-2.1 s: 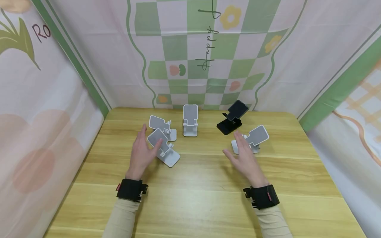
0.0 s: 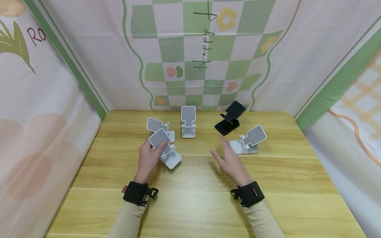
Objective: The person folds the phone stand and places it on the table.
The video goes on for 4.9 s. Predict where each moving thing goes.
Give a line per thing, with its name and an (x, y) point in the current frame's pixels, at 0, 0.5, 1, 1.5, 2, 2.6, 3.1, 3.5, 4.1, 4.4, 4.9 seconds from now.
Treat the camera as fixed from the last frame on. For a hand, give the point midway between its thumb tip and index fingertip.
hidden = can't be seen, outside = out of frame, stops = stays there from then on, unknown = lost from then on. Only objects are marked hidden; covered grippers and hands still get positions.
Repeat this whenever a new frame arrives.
white folding phone stand: (166, 149) (171, 149) (179, 149) (184, 152) (185, 154) stops
left hand: (169, 140) (175, 139) (184, 139) (190, 142) (193, 143) (195, 142) (194, 145) (194, 145) (193, 144) stops
right hand: (223, 143) (218, 142) (207, 144) (200, 147) (196, 152) (196, 151) (196, 151) (196, 151) (195, 153) stops

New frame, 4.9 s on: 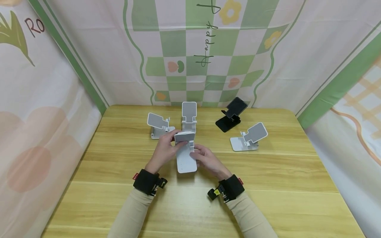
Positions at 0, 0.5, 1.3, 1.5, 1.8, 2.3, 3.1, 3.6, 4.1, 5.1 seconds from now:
white folding phone stand: (186, 151) (187, 151) (187, 152) (187, 151) (187, 151) (188, 152) (190, 150) (190, 149) (191, 149) (195, 149)
left hand: (192, 139) (192, 139) (197, 135) (196, 135) (197, 136) (198, 140) (201, 151) (204, 155) (205, 159) (185, 140)
right hand: (195, 151) (195, 151) (196, 151) (196, 151) (196, 150) (197, 149) (200, 147) (201, 145) (202, 145) (206, 143)

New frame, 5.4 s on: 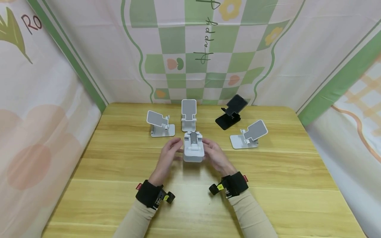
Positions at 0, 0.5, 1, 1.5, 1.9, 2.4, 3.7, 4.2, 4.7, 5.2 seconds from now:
white folding phone stand: (193, 147) (191, 148) (190, 148) (190, 148) (190, 148) (190, 149) (187, 149) (171, 151) (166, 152) (166, 153)
left hand: (187, 140) (192, 143) (191, 144) (192, 144) (191, 144) (191, 145) (188, 146) (173, 148) (167, 149) (167, 150)

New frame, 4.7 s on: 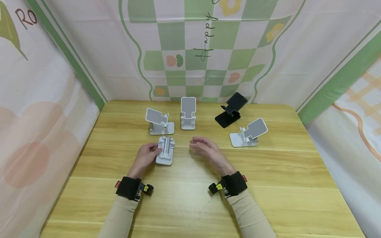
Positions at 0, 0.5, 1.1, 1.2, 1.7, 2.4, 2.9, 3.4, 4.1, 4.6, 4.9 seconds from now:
white folding phone stand: (160, 122) (160, 122) (160, 122) (160, 122) (160, 122) (160, 122) (160, 122) (160, 122) (159, 122) (155, 118) (155, 117)
left hand: (167, 147) (166, 148) (164, 150) (164, 150) (164, 149) (154, 126) (156, 118) (162, 117) (162, 117) (156, 113) (156, 112)

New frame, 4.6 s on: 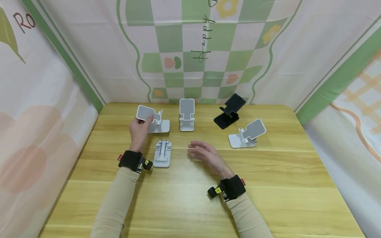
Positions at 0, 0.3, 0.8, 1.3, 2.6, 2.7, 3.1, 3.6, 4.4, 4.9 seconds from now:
white folding phone stand: (154, 120) (153, 118) (161, 120) (173, 129) (189, 148) stops
left hand: (155, 115) (155, 114) (162, 115) (176, 124) (194, 142) (194, 142) (195, 133) (197, 134) stops
right hand: (200, 146) (200, 146) (201, 146) (200, 145) (197, 154) (197, 154) (198, 150) stops

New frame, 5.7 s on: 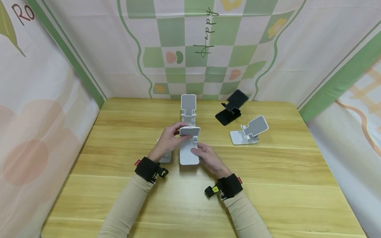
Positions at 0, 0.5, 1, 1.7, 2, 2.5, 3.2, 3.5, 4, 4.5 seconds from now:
left hand: (196, 132) (196, 133) (198, 131) (202, 132) (202, 134) (203, 139) (202, 146) (203, 149) (203, 150) (187, 132)

